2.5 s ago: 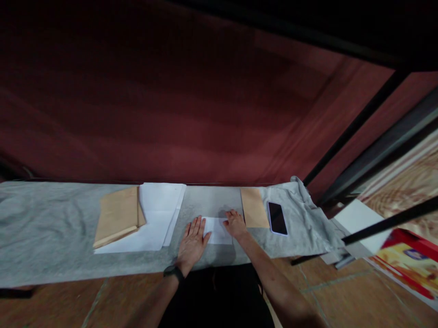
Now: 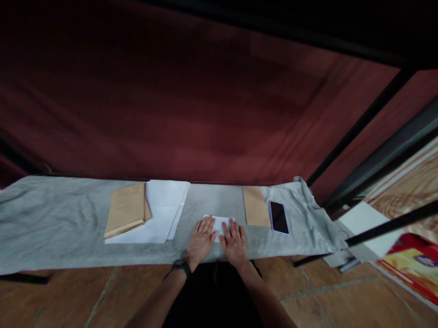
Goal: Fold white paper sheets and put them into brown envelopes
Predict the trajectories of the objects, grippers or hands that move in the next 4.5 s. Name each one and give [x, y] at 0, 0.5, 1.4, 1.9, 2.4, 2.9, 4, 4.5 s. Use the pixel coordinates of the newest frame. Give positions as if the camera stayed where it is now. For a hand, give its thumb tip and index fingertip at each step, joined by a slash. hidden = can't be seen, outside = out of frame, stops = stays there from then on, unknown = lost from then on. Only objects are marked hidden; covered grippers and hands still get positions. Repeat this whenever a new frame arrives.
left hand: [216, 234]/[216, 221] [218, 236]/[214, 220] [216, 236]/[213, 221] [209, 239]/[210, 225] [214, 249]/[217, 235] [204, 236]/[200, 221] [209, 233]/[215, 226] [202, 244]/[215, 236]
right hand: [222, 238]/[223, 224] [227, 238]/[230, 224] [227, 231]/[227, 220] [230, 232]/[230, 221] [229, 223]/[228, 216] [229, 221]/[230, 224] unknown

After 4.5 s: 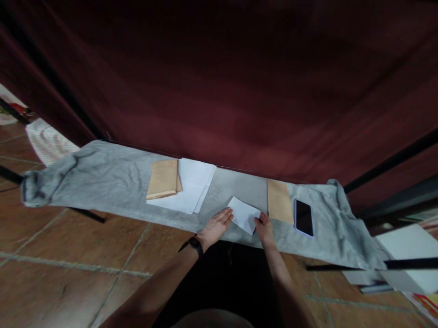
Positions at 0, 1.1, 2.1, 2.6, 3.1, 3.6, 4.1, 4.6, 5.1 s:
folded white paper sheet: [244, 215] [241, 212] [239, 212] [239, 213] [240, 213] [255, 213] stops
brown paper envelope: [163, 179] [163, 179] [160, 177] [173, 186] [187, 196] [207, 205] [215, 211] [225, 218] [229, 220]
left hand: [224, 223]/[236, 218] [224, 222]/[227, 215] [176, 189]/[173, 182] unknown
right hand: [255, 217]/[252, 213] [241, 224]/[244, 212] [240, 225]/[242, 214] [240, 224]/[242, 212] [240, 222]/[242, 213] [230, 217]/[229, 216] unknown

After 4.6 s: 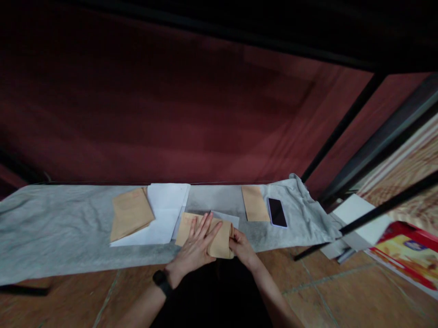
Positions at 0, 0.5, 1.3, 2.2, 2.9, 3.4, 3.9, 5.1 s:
folded white paper sheet: [229, 220] [229, 220] [229, 220] [225, 223] [241, 218] [234, 234] [236, 235] hidden
brown paper envelope: [205, 236] [211, 236] [217, 253] [191, 241] [188, 245] [189, 248] [200, 245] [213, 242]
left hand: [214, 254]/[221, 223] [215, 248]/[225, 224] [221, 270]/[238, 248] [185, 256]/[189, 227] [185, 261]/[186, 232] [185, 263]/[188, 234] [194, 261]/[198, 231] [206, 256]/[213, 226]
right hand: [224, 240]/[220, 235] [237, 235]/[235, 233] unknown

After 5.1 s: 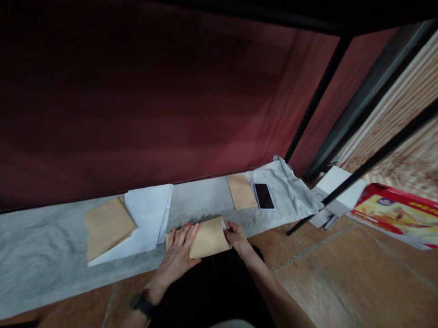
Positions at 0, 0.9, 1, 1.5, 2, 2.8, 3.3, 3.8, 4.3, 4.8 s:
brown paper envelope: [199, 240] [195, 225] [198, 222] [201, 213] [200, 212] [201, 215] stops
left hand: [195, 255]/[197, 225] [208, 239]/[204, 239] [208, 236]/[205, 236] [199, 226]/[192, 213] [220, 254]/[219, 231] [220, 255]/[218, 232] [220, 256]/[218, 234] [218, 257]/[217, 239] [209, 220]/[209, 209] [207, 203]/[206, 194]

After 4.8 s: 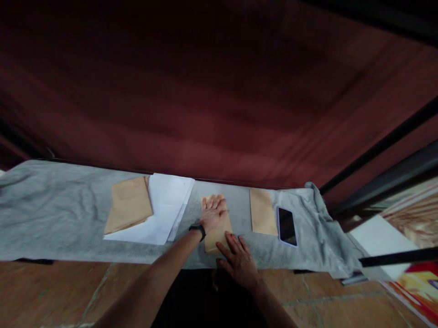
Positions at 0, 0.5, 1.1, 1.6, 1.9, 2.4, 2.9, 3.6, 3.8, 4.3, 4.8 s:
left hand: [224, 212]/[226, 201] [226, 228]/[229, 215] [226, 262]/[230, 241] [220, 254]/[227, 247] [213, 253]/[222, 248] [213, 255]/[220, 250] [211, 254]/[220, 247] [212, 262]/[220, 247] [213, 258]/[218, 244] [226, 225]/[229, 214] [227, 212]/[228, 201]
right hand: [222, 262]/[218, 245] [227, 256]/[223, 241] [229, 253]/[226, 236] [228, 254]/[224, 238] [228, 251]/[223, 240] [217, 237]/[213, 227] [219, 235]/[214, 225] [220, 263]/[217, 247] [222, 263]/[219, 247] [219, 262]/[216, 247] [218, 262]/[216, 246]

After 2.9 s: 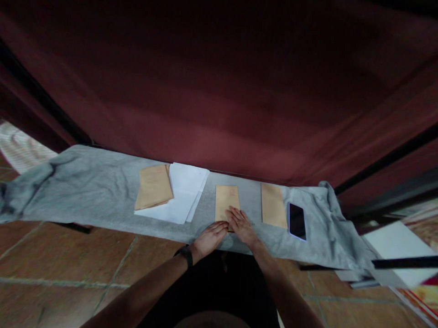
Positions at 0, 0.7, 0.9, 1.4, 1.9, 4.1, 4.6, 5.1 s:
brown paper envelope: [227, 207] [229, 207] [229, 207] [229, 208] [228, 208] [237, 209] stops
left hand: [224, 236]/[231, 232] [224, 243]/[231, 231] [225, 240]/[230, 229] [237, 213]/[241, 204] [239, 202]/[240, 192] [232, 228]/[227, 212] [240, 220]/[242, 210] [247, 204]/[248, 195]
right hand: [231, 221]/[226, 212] [232, 245]/[229, 231] [233, 245]/[231, 231] [230, 244]/[229, 230] [230, 244]/[229, 229] [241, 230]/[237, 235] [236, 243]/[238, 228] [236, 242]/[239, 226]

